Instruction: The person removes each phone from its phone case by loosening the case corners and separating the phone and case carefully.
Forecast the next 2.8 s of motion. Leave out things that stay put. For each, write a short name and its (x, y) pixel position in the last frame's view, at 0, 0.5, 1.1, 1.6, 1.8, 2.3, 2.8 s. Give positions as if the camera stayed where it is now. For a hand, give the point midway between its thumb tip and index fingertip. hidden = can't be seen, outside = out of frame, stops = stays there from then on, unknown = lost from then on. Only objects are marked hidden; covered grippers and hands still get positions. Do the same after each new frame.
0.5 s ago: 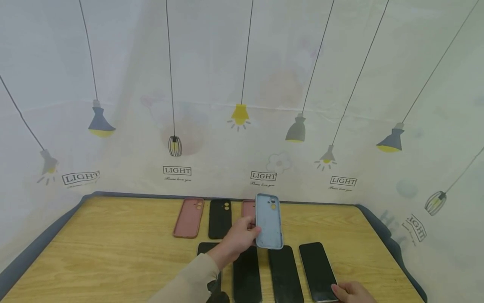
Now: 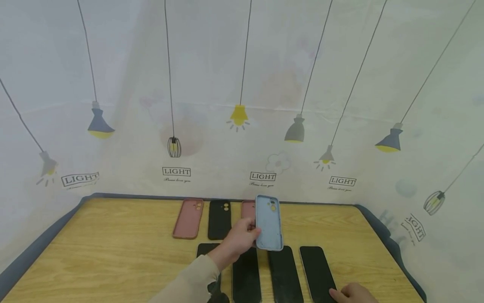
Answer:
light blue phone case: (268, 223) (270, 224) (276, 225) (276, 224) (277, 224) (279, 222) (281, 221)
left hand: (263, 222) (263, 224) (270, 226) (271, 225) (270, 226) (272, 219) (272, 219)

